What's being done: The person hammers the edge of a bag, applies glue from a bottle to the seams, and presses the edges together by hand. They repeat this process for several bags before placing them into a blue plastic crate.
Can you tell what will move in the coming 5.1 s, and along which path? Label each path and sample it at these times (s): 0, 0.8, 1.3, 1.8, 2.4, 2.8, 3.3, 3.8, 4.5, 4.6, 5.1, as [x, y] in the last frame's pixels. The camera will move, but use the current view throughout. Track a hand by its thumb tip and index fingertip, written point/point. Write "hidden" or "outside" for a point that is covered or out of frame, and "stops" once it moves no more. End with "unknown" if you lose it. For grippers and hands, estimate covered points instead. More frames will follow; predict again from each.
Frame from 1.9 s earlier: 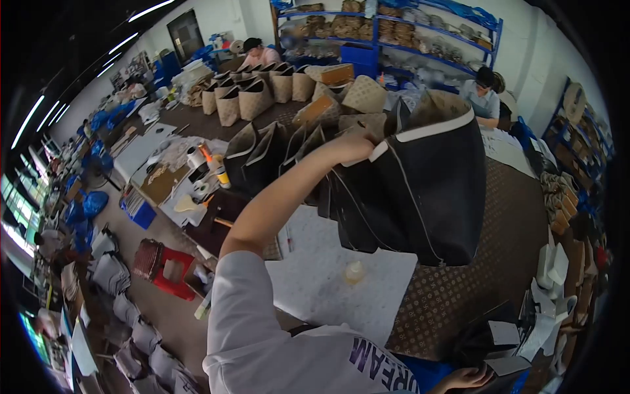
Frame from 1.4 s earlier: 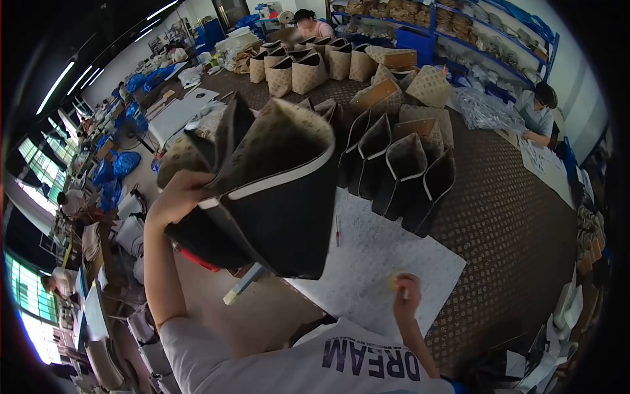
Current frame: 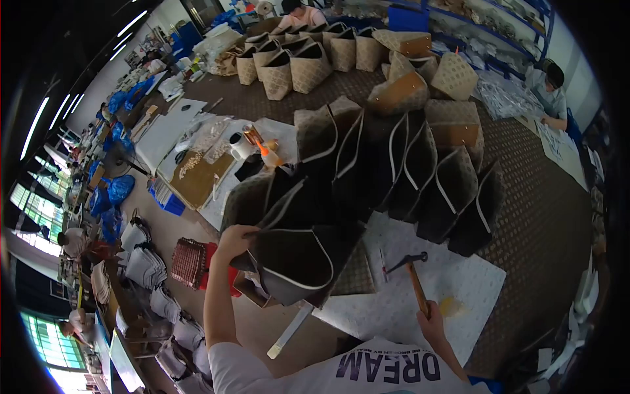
wooden-handled hammer: [415, 282] [373, 273] [372, 277] [367, 276] [360, 283] [358, 286] [366, 276] [361, 267] stops
thin red and white pen: [384, 267] [384, 267] [384, 267] [402, 236] [399, 255] [367, 266] [373, 300] [370, 300] [366, 300] [366, 300] hidden
black bag with white trim: [478, 211] [478, 211] [478, 211] [478, 211] [478, 211] [478, 211] [478, 211] [478, 211] [486, 215] [489, 213] [302, 206]
left hand: [253, 239]/[256, 231] [251, 280]/[257, 271] [365, 314]/[371, 305] [376, 308]/[376, 295] [348, 306]/[357, 302] [352, 311]/[359, 302] [358, 302]/[364, 294] [414, 270]/[424, 268] [508, 196]/[500, 196] [502, 155]/[497, 159] [259, 262]/[248, 248]
right hand: [419, 313]/[423, 305] [380, 297]/[386, 288] [377, 300]/[382, 294] [402, 259]/[406, 244] [397, 259]/[400, 258] [366, 260]/[369, 263] [376, 290]/[378, 290] [404, 318]/[405, 312] [443, 359]/[443, 355] [441, 355]/[441, 352] [437, 347]/[436, 344]

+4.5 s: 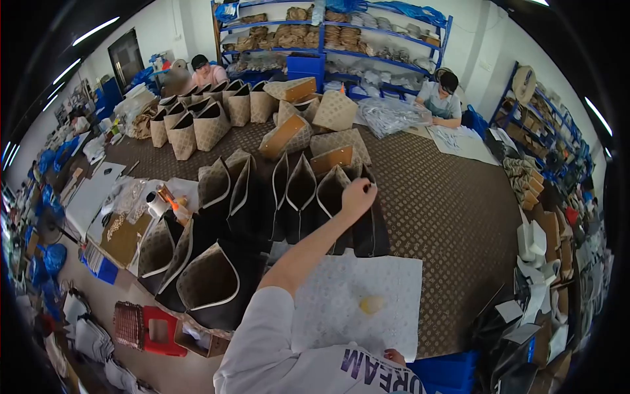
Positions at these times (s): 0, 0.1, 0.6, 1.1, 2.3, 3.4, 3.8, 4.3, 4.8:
black bag with white trim: [369, 215] [366, 210] [202, 237] [215, 255] stops
black bag with white trim: hidden hidden hidden [517, 379] [515, 393] [480, 283] [445, 289] [486, 294] [509, 304]
translucent glue squeeze bottle: [371, 304] [371, 304] [371, 304] [371, 304] [371, 304] [429, 335] [476, 338] [467, 315] [484, 308]
left hand: [373, 188]/[366, 191] [345, 156]/[344, 162] [171, 276]/[163, 268] [313, 264]/[313, 253] [425, 307]/[421, 294] [424, 327]/[420, 318] [414, 304]/[410, 303] [456, 287]/[454, 287] [430, 316]/[442, 310]
right hand: [386, 349]/[385, 347] [381, 347]/[381, 344] [374, 342]/[373, 339] [410, 345]/[408, 343] outside [479, 333]/[459, 329] [498, 346]/[488, 338] [466, 322]/[477, 314] [475, 316]/[482, 304]

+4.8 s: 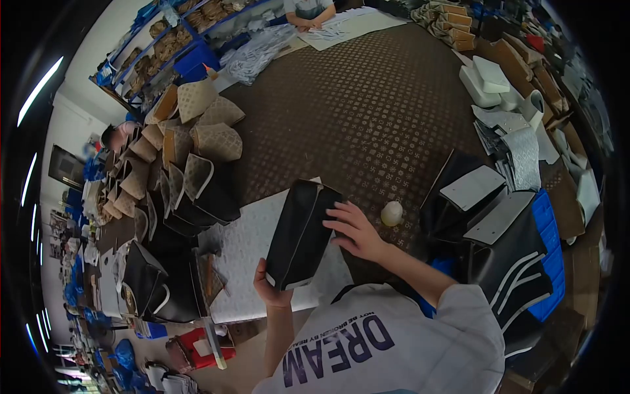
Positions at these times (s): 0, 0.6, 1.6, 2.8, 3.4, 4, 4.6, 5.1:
black bag with white trim: [301, 234] [305, 238] [250, 205] [227, 240] [236, 238] [235, 234] [254, 233] [256, 233]
translucent glue squeeze bottle: [392, 214] [392, 214] [387, 185] [332, 153] [300, 134] [296, 150] stops
left hand: [257, 262]/[275, 249] [252, 253]/[271, 244] [262, 243]/[276, 234] [257, 263]/[274, 254] [272, 258]/[285, 253] [271, 255]/[287, 252] [294, 261]/[305, 258] [302, 263]/[305, 257]
right hand: [336, 241]/[329, 225] [284, 222]/[294, 215] [391, 178]/[383, 178] [316, 148]/[324, 141] [276, 145]/[294, 112] [274, 162]/[291, 126] [271, 164]/[286, 128] [275, 158]/[294, 127]

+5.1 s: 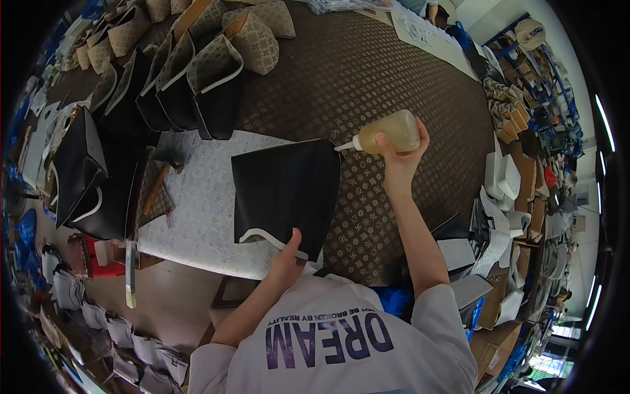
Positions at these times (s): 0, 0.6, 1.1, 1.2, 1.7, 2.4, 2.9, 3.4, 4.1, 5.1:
translucent glue squeeze bottle: [387, 134] [389, 137] [381, 144] [381, 141] [399, 146] [385, 129] [400, 153] [390, 142] [395, 182] [393, 193]
left hand: [300, 245]/[300, 237] [304, 255]/[296, 228] [295, 231]/[311, 228] [299, 235]/[311, 230] [284, 224]/[307, 224] [286, 230]/[308, 227] [289, 225]/[310, 225] [290, 225]/[312, 224] [296, 213]/[317, 209] [293, 216]/[313, 212]
right hand: [380, 134]/[416, 120] [382, 137]/[420, 123] [363, 150]/[408, 126] [363, 148]/[407, 124] [409, 147]/[404, 135] [375, 129]/[403, 112] [399, 150]/[411, 143] [387, 135]/[410, 133] [397, 177]/[411, 174] [394, 201]/[410, 173]

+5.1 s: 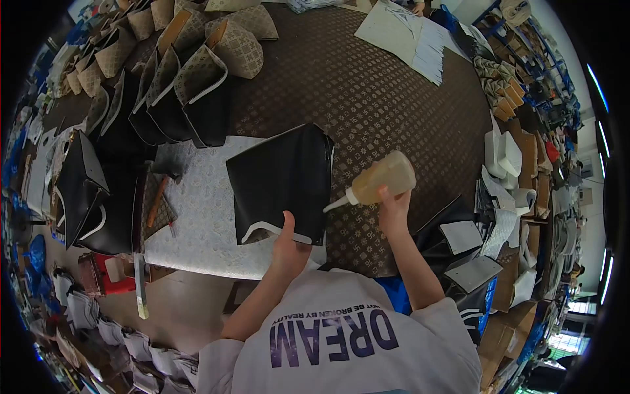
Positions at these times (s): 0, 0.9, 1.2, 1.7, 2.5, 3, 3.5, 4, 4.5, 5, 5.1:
black bag with white trim: [281, 185] [277, 190] [277, 190] [278, 189] [284, 174] [285, 221] [284, 225] [281, 219] [283, 203] [281, 188] [283, 188]
translucent glue squeeze bottle: [382, 179] [374, 130] [379, 135] [377, 138] [407, 185] [420, 132] [393, 132] [389, 136] [385, 173] [384, 203] [385, 206]
left hand: [285, 213]/[306, 207] [281, 220]/[302, 215] [279, 220]/[301, 217] [281, 218]/[304, 213] [290, 225]/[296, 193] [292, 175]/[296, 159] [305, 174]/[306, 166] [305, 167]/[306, 158] [297, 143]/[298, 137] [279, 127]/[279, 121] [279, 127]/[278, 122]
right hand: [382, 187]/[399, 157] [369, 128]/[406, 121] [377, 126]/[398, 129] [373, 134]/[402, 128] [425, 189]/[405, 173] [425, 140]/[441, 115] [387, 137]/[428, 109] [377, 140]/[421, 111] [368, 180]/[417, 147] [365, 210]/[413, 182] [366, 214]/[413, 184]

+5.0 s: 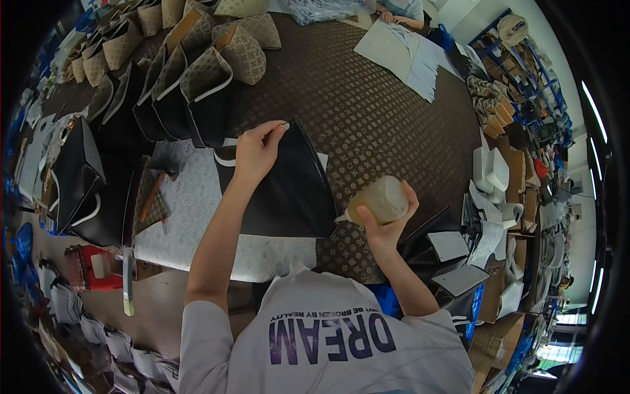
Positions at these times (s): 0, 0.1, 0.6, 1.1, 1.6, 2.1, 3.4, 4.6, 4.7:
black bag with white trim: [281, 185] [283, 185] [291, 171] [305, 163] [277, 128] [289, 188] [289, 195] [293, 182] [292, 181]
translucent glue squeeze bottle: [377, 202] [378, 205] [434, 204] [458, 199] [440, 165] [396, 136] [382, 144] [387, 143] [386, 140]
left hand: [283, 128]/[283, 122] [283, 128]/[282, 123] [291, 200]/[282, 189] [287, 160]/[276, 169] [242, 144]/[261, 134] [291, 215]/[301, 218] [311, 237]/[309, 233] [304, 210]/[316, 210] [302, 210]/[315, 210]
right hand: [360, 208]/[405, 184] [360, 212]/[404, 186] [446, 202]/[436, 194] [471, 208]/[460, 192] [448, 168]/[450, 160] [390, 135]/[419, 127] [374, 140]/[401, 131] [384, 138]/[410, 140] [381, 135]/[410, 136]

